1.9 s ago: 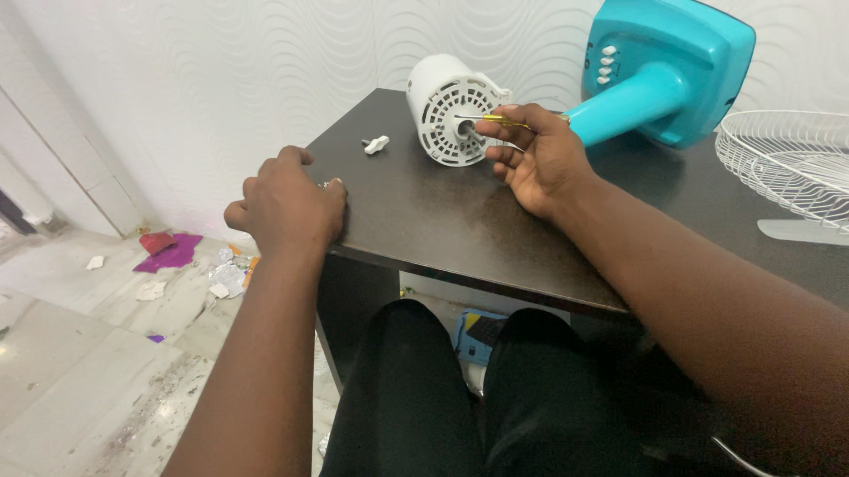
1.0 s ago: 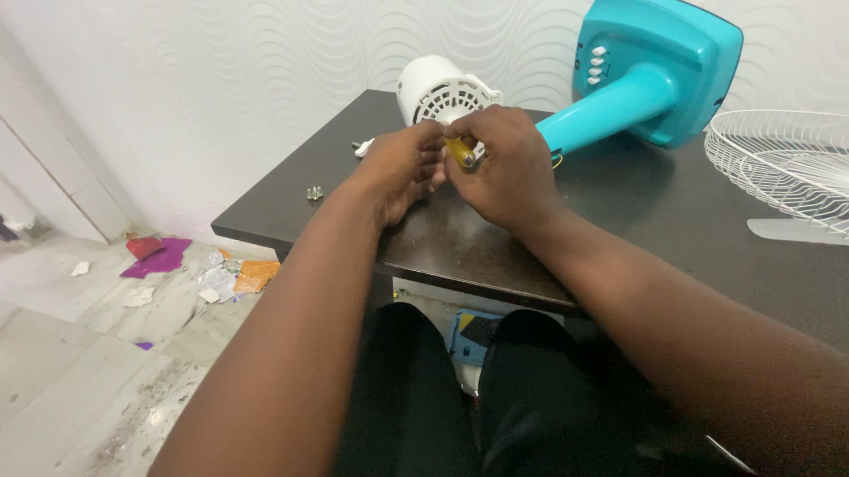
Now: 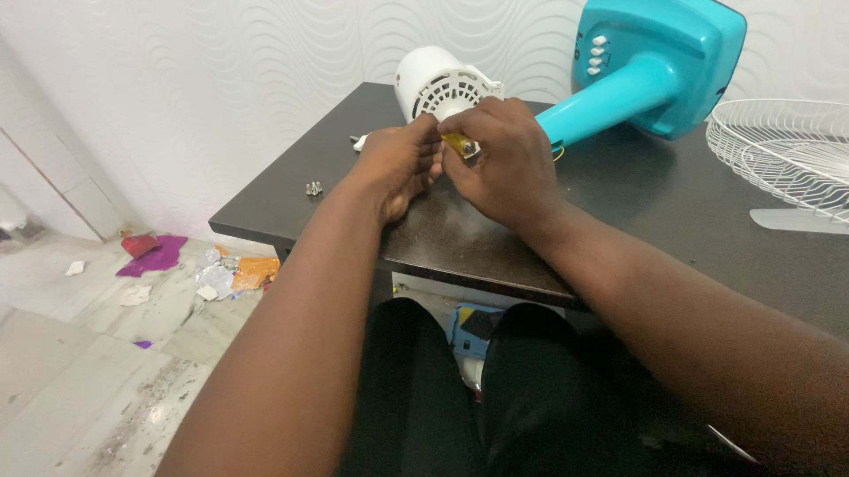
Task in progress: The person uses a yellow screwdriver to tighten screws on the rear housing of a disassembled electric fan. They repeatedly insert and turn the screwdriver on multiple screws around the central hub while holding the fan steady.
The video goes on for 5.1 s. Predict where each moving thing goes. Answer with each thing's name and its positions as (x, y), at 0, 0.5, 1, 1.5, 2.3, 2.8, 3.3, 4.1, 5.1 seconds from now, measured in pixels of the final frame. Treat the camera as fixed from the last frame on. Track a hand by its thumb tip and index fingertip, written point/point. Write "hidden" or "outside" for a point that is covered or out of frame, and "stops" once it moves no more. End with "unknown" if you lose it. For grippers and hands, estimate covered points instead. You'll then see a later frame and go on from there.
left hand: (436, 122)/(442, 138) (435, 120)/(441, 137) (435, 122)/(441, 132) (436, 134)/(397, 119) (429, 131)/(404, 125) (434, 119)/(445, 139) (438, 121)/(456, 134) (439, 124)/(451, 133) (439, 125)/(449, 136)
right hand: (448, 149)/(447, 133) (451, 148)/(446, 129) (442, 142)/(461, 129) (435, 135)/(458, 126) (436, 143)/(451, 125) (449, 135)/(465, 129) (446, 142)/(467, 123) (443, 143)/(458, 120) (453, 149)/(462, 117)

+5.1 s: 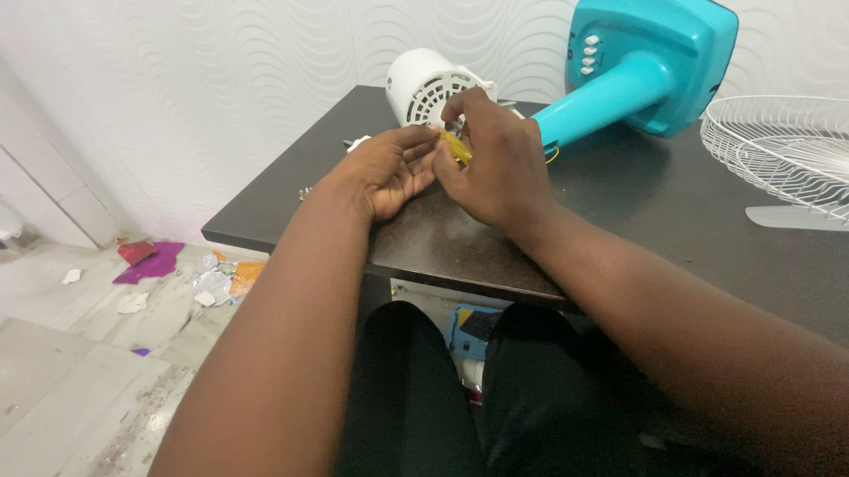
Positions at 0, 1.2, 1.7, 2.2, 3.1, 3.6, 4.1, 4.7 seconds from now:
yellow screwdriver: (455, 146) (462, 135) (471, 128) (485, 121) (485, 123) (478, 125) stops
left hand: (432, 126)/(442, 137) (437, 127)/(422, 116) (423, 120)/(414, 117) (426, 132)/(423, 118) (430, 127)/(416, 121) (421, 136)/(396, 110) (411, 144)/(395, 119) (418, 142)/(394, 119)
right hand: (445, 150)/(454, 118) (437, 129)/(457, 126) (451, 116)/(468, 113) (466, 104)/(483, 108) (465, 109)/(480, 112) (461, 122)/(478, 118) (458, 122)/(479, 120) (454, 125)/(470, 118)

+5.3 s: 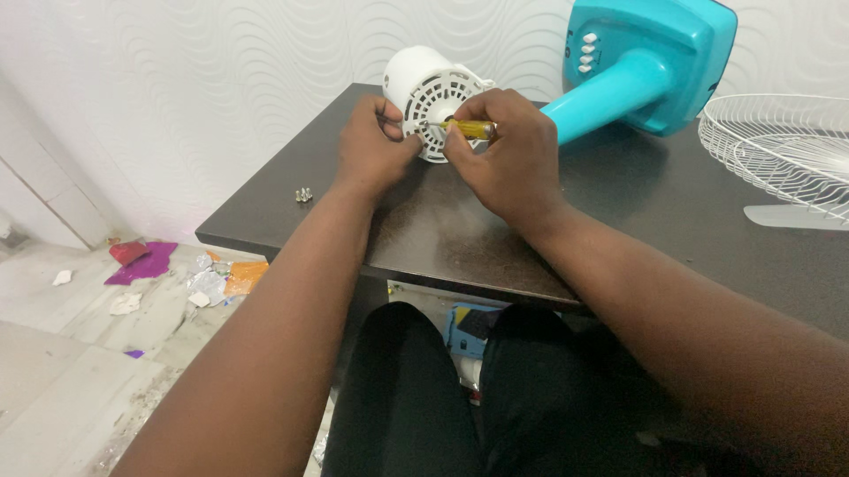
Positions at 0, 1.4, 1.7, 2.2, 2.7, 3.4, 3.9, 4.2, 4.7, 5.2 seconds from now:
left hand: (418, 141)/(393, 117) (419, 142)/(396, 122) (420, 142)/(395, 122) (421, 143)/(397, 121) (422, 142)/(397, 121) (422, 142)/(397, 121) (421, 144)/(398, 122) (420, 143)/(397, 122) (422, 138)/(407, 117) (431, 138)/(419, 122)

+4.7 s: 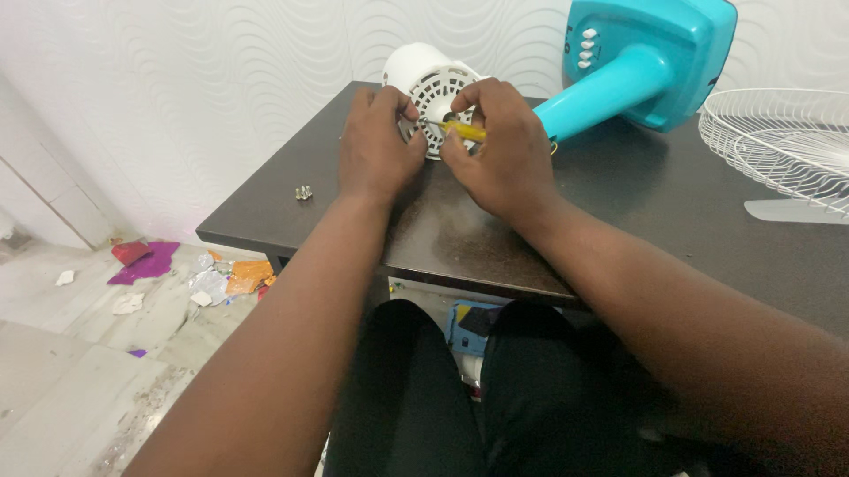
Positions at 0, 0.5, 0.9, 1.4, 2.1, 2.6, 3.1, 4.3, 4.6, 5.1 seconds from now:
yellow screwdriver: (460, 130) (459, 136) (462, 138) (461, 130) (479, 125) (480, 126) (476, 127) (474, 133) stops
left hand: (422, 136)/(406, 115) (431, 136)/(419, 120) (428, 129)/(417, 111) (429, 132)/(414, 104) (422, 131)/(411, 129) (412, 125)/(402, 119) (405, 127)/(398, 118) (360, 177)/(338, 172) (336, 183)/(308, 174) (336, 187)/(322, 178)
right hand: (450, 133)/(463, 106) (438, 131)/(459, 109) (445, 131)/(461, 112) (447, 133)/(461, 118) (464, 121)/(475, 112) (466, 120)/(475, 112) (461, 123)/(472, 115) (457, 132)/(468, 125) stops

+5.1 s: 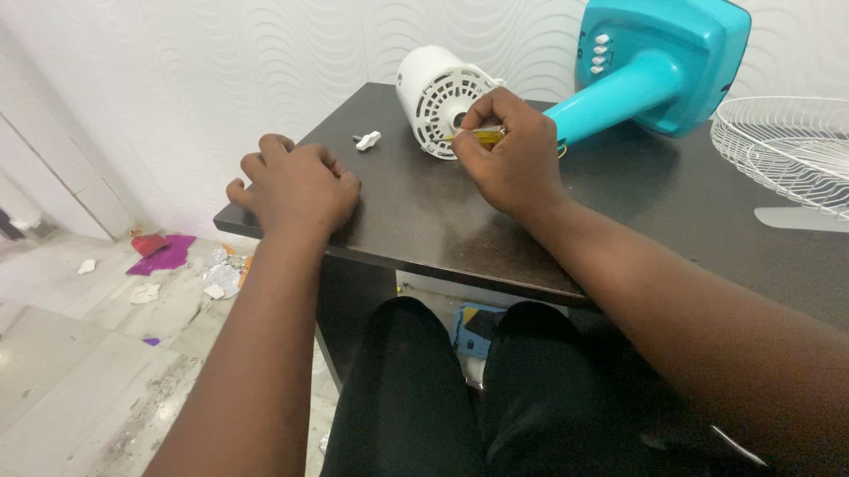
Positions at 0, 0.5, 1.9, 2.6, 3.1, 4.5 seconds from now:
yellow screwdriver: (482, 135) (482, 135) (539, 107) (555, 96) (575, 87) (557, 87)
white fan motor housing: (443, 102) (443, 102) (446, 101) (452, 70) (466, 92) (469, 71)
left hand: (344, 184)/(331, 175) (329, 177)/(307, 169) (405, 71)/(401, 99) (409, 9)/(406, 64) (415, 3)/(412, 40) (486, 119)/(423, 7)
right hand: (464, 133)/(473, 129) (465, 134)/(474, 130) (510, 125)/(521, 115) (519, 101)/(533, 92) (545, 70)/(558, 62) (533, 90)/(553, 66)

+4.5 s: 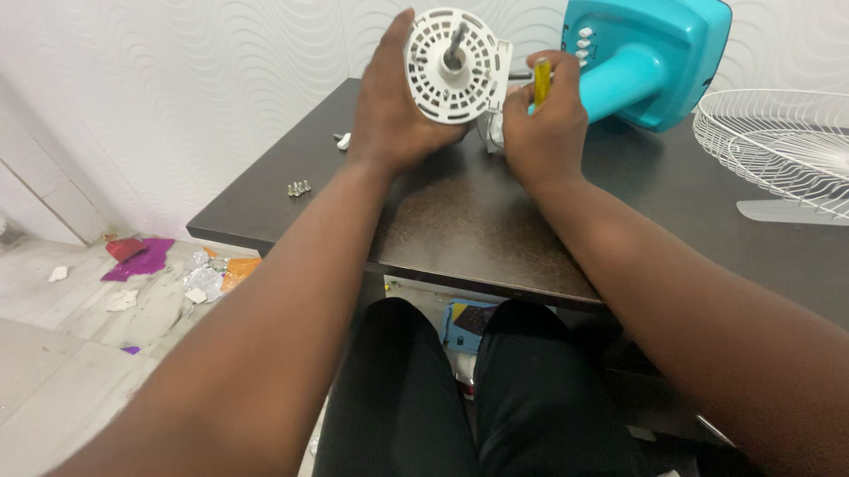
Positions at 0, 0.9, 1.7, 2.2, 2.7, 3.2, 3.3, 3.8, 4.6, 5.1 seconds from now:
yellow screwdriver: (541, 86) (512, 94) (519, 92) (520, 86) (507, 96) (518, 94) (519, 93) (488, 117) (503, 100) (498, 108)
small metal screw: (419, 60) (417, 58) (430, 66) (433, 68) (423, 66) (439, 74) (440, 74) (418, 65) hidden hidden
left hand: (472, 117)/(407, 4) (465, 113)/(404, 14) (468, 120)/(419, 19) (468, 121)/(422, 22) (469, 117)/(413, 22) (475, 126)/(431, 26) (472, 128)/(430, 27) (459, 115)/(406, 22) (466, 119)/(424, 27) (465, 123)/(424, 26)
right hand: (517, 89)/(536, 65) (480, 88)/(493, 87) (488, 81)/(505, 88) (481, 77)/(498, 82) (472, 98)/(498, 87) (478, 76)/(501, 99) (481, 70)/(510, 94) (472, 121)/(462, 115) (466, 93)/(499, 117) (480, 111)/(475, 96)

